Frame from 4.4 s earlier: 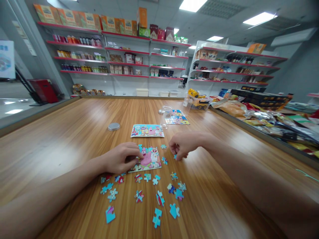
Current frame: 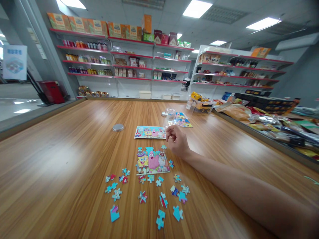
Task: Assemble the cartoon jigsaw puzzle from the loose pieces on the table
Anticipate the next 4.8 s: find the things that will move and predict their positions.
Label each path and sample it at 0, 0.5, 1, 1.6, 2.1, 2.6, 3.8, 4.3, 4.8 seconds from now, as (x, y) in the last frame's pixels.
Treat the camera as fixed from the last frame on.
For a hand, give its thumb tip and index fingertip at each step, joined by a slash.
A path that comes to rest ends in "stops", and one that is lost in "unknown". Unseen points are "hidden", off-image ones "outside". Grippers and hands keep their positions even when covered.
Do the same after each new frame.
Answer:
long turquoise edge puzzle piece: (160, 219) (160, 219) (160, 219) (142, 213) (140, 214) (154, 149) stops
right hand: (171, 139)/(167, 133) (171, 140)/(167, 133) (162, 197)/(157, 190) (163, 223)/(161, 219) (143, 222)/(143, 209) (155, 149)/(154, 150) (157, 146)/(156, 146) (157, 147)/(156, 148) (166, 143)/(160, 143)

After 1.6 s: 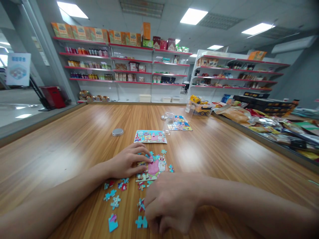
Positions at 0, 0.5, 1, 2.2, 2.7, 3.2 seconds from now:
long turquoise edge puzzle piece: (142, 222) (139, 223) (153, 154) stops
right hand: (163, 233)/(160, 228) (142, 232)/(142, 218) (154, 154)/(154, 155) (157, 151)/(155, 151) (157, 152)/(155, 152) (165, 147)/(160, 148)

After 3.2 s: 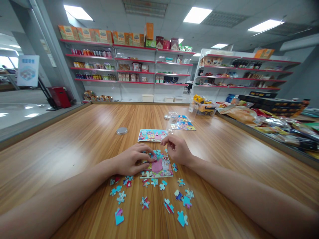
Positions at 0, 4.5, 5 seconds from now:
turquoise puzzle piece with purple tab: (186, 201) (186, 202) (183, 189)
right hand: (169, 146)/(163, 146) (193, 216)/(196, 194) (188, 190)/(196, 187)

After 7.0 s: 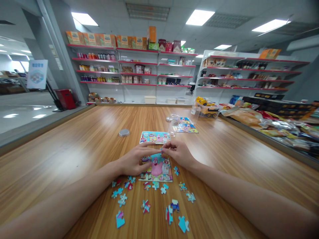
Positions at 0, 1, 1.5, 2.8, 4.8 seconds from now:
left hand: (151, 164)/(162, 153) (156, 163)/(157, 163) (155, 163)/(158, 163) (154, 164)/(160, 163) (136, 140)/(140, 138)
right hand: (162, 150)/(162, 150) (164, 152)/(162, 153) (163, 153)/(162, 154) (172, 154)/(167, 156) unknown

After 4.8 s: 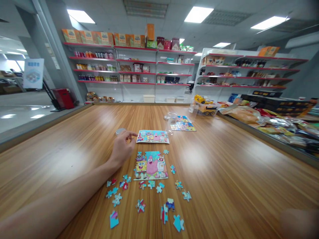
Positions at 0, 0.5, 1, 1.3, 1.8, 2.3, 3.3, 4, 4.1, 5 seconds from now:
left hand: (133, 139)/(137, 137) (133, 139)/(137, 137) (134, 140)/(139, 138) (136, 141)/(140, 141) (141, 145)/(145, 147) (142, 139)/(144, 149) (132, 160)/(126, 161) (116, 211)/(109, 203) (117, 216)/(110, 205) (118, 232)/(121, 223)

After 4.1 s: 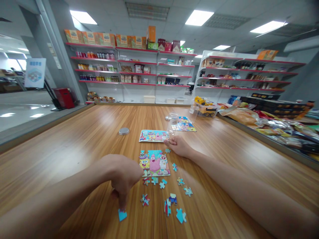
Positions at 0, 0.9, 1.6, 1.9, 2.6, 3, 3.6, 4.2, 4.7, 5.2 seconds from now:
turquoise and pink corner puzzle piece: (123, 214) (122, 216) (158, 155) (157, 150) (160, 152) (162, 152) stops
small turquoise knobbed puzzle piece: (167, 151) (167, 151) hidden hidden (167, 144) (165, 150) hidden hidden hidden hidden
left hand: (123, 210)/(118, 198) (125, 223)/(127, 215) (157, 151)/(152, 156) (157, 153)/(155, 156) (155, 161)/(158, 160) (155, 161)/(163, 160) (146, 143)/(150, 139) (144, 147)/(152, 148) (143, 150)/(144, 151) (145, 150)/(144, 152)
right hand: (164, 142)/(176, 145) (164, 142)/(176, 145) (160, 156)/(158, 153) (158, 156)/(159, 157) (168, 142)/(170, 145) (165, 150)/(166, 153) (166, 145)/(169, 149) (169, 150)/(165, 152) (166, 151)/(165, 150) (166, 150)/(165, 151)

